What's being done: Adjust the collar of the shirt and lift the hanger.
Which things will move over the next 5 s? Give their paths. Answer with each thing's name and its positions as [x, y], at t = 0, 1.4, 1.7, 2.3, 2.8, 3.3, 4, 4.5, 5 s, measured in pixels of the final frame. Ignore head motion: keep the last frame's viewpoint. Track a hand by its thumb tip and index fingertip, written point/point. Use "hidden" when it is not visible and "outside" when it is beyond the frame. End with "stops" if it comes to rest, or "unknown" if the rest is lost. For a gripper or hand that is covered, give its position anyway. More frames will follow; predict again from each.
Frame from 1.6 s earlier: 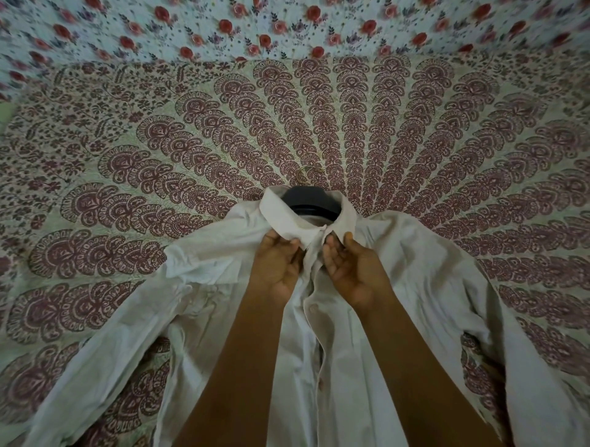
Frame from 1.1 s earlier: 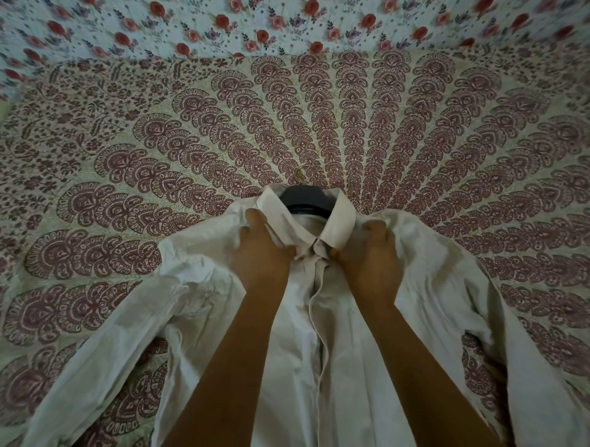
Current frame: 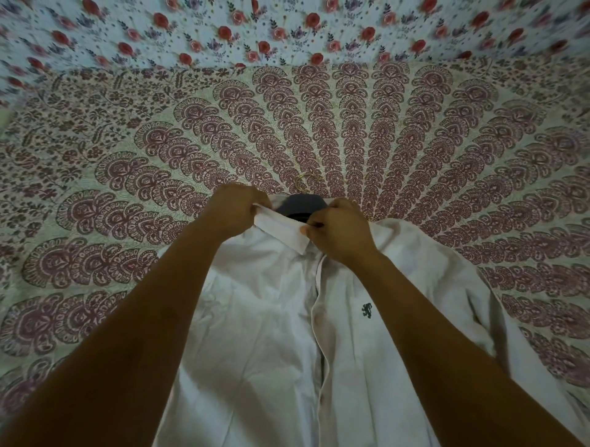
pale button-up shirt: [318, 355] [319, 354] [328, 370] hidden hidden hidden hidden hidden hidden
dark hanger with gold hook: [302, 206] [314, 194] [314, 131] hidden hidden hidden hidden hidden hidden
left hand: [254, 203]/[271, 198] [315, 208]/[307, 199] [314, 158]/[302, 130] unknown
right hand: [302, 224]/[306, 226] [340, 224]/[348, 219] [360, 207]/[375, 174] unknown

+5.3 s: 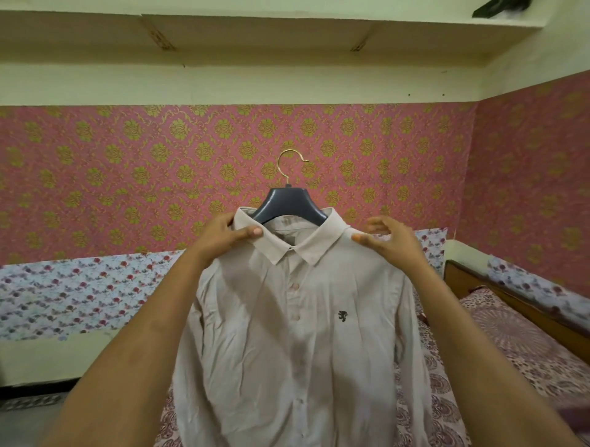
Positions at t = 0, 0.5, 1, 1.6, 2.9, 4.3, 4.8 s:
pale button-up shirt: [298, 364] [284, 358] [285, 358] [272, 373] [290, 373] hidden hidden
dark hanger with gold hook: [289, 202] [281, 200] [277, 196] [278, 206] [292, 208] hidden hidden
left hand: [265, 229]/[257, 225] [254, 225]/[250, 219] [254, 222]/[242, 218] [250, 229]/[245, 217] [258, 244]/[256, 236] unknown
right hand: [353, 233]/[367, 223] [388, 252]/[392, 266] [381, 256]/[387, 248] [330, 250]/[336, 256] [344, 244]/[346, 228] unknown

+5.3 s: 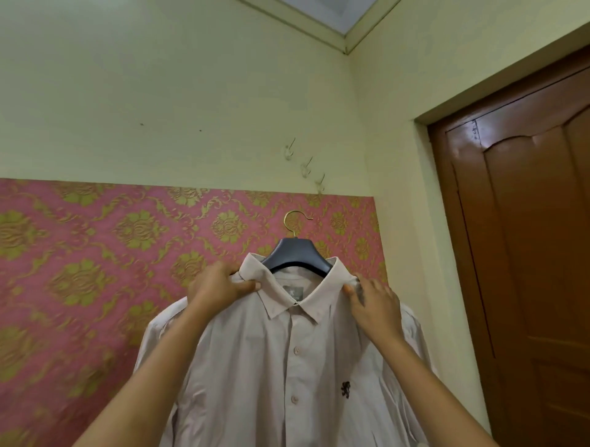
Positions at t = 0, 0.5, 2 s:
pale button-up shirt: [291, 406] [307, 303] [317, 264]
dark hanger with gold hook: [296, 251] [307, 203] [314, 191]
left hand: [259, 281]/[237, 290] [287, 221]/[278, 212] [301, 202]/[291, 192]
right hand: [349, 285]/[356, 274] [337, 233]/[347, 217] [335, 216]/[341, 202]

